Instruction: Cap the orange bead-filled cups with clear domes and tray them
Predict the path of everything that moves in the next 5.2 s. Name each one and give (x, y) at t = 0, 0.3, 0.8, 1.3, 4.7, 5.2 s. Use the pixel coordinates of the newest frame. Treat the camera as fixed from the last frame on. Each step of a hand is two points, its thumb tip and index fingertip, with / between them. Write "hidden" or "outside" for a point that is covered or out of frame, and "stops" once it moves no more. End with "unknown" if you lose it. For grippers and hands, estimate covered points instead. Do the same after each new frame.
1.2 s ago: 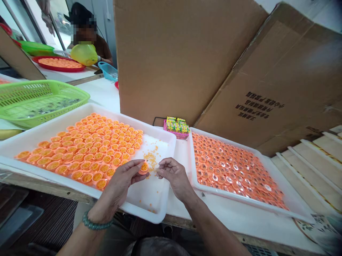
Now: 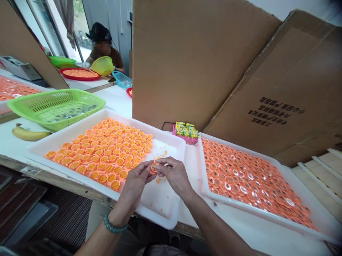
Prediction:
orange bead-filled cup: (154, 168) (155, 169) (154, 169) (153, 170) (268, 201) (260, 198)
clear plastic dome: (155, 166) (155, 168) (154, 168) (154, 169) (269, 200) (261, 196)
right hand: (153, 165)/(155, 162) (155, 167)/(156, 166) (157, 166)/(156, 165) (155, 165)/(156, 166) (267, 204)/(265, 199) (263, 200)/(258, 197)

